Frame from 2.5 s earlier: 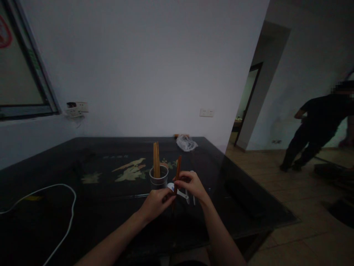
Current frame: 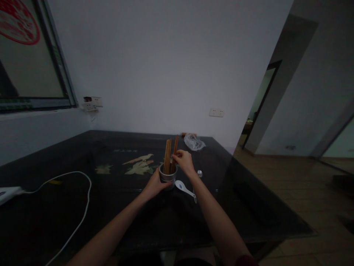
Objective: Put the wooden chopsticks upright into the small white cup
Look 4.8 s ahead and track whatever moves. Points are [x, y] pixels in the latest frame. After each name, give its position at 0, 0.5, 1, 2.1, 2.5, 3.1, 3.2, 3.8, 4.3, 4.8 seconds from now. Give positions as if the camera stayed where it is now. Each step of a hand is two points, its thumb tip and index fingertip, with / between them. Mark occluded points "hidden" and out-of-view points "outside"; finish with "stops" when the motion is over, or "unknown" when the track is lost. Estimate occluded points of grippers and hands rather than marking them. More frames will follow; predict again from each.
right hand: [172, 155]/[173, 156] [172, 156]/[173, 160] [171, 156]/[173, 161] [170, 157]/[171, 156] [171, 155]/[171, 155] [171, 156]/[171, 154] [171, 156]/[171, 154] [170, 156]/[170, 155] [170, 157]/[170, 155] [192, 167]/[190, 166]

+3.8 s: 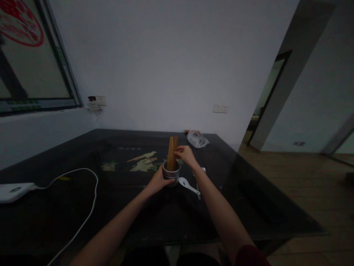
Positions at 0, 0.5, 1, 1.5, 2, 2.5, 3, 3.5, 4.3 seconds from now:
white ceramic soup spoon: [188, 185] [188, 185] [188, 185] [188, 185] [188, 185] [188, 185] [188, 185] [191, 185] [193, 180]
left hand: [174, 180]/[170, 164] [174, 180]/[170, 163] [174, 180]/[170, 163] [174, 180]/[170, 163] [165, 163]/[161, 154] [192, 207]/[195, 208] [201, 189]/[199, 194] [194, 189]/[193, 191] [191, 186]/[191, 188]
right hand: [173, 153]/[174, 152] [174, 154]/[173, 152] [196, 164]/[194, 163] [196, 171]/[195, 172] [202, 169]/[200, 170] [203, 177]/[204, 176] [199, 178]/[201, 179] [192, 183]/[199, 191] [196, 181]/[203, 189]

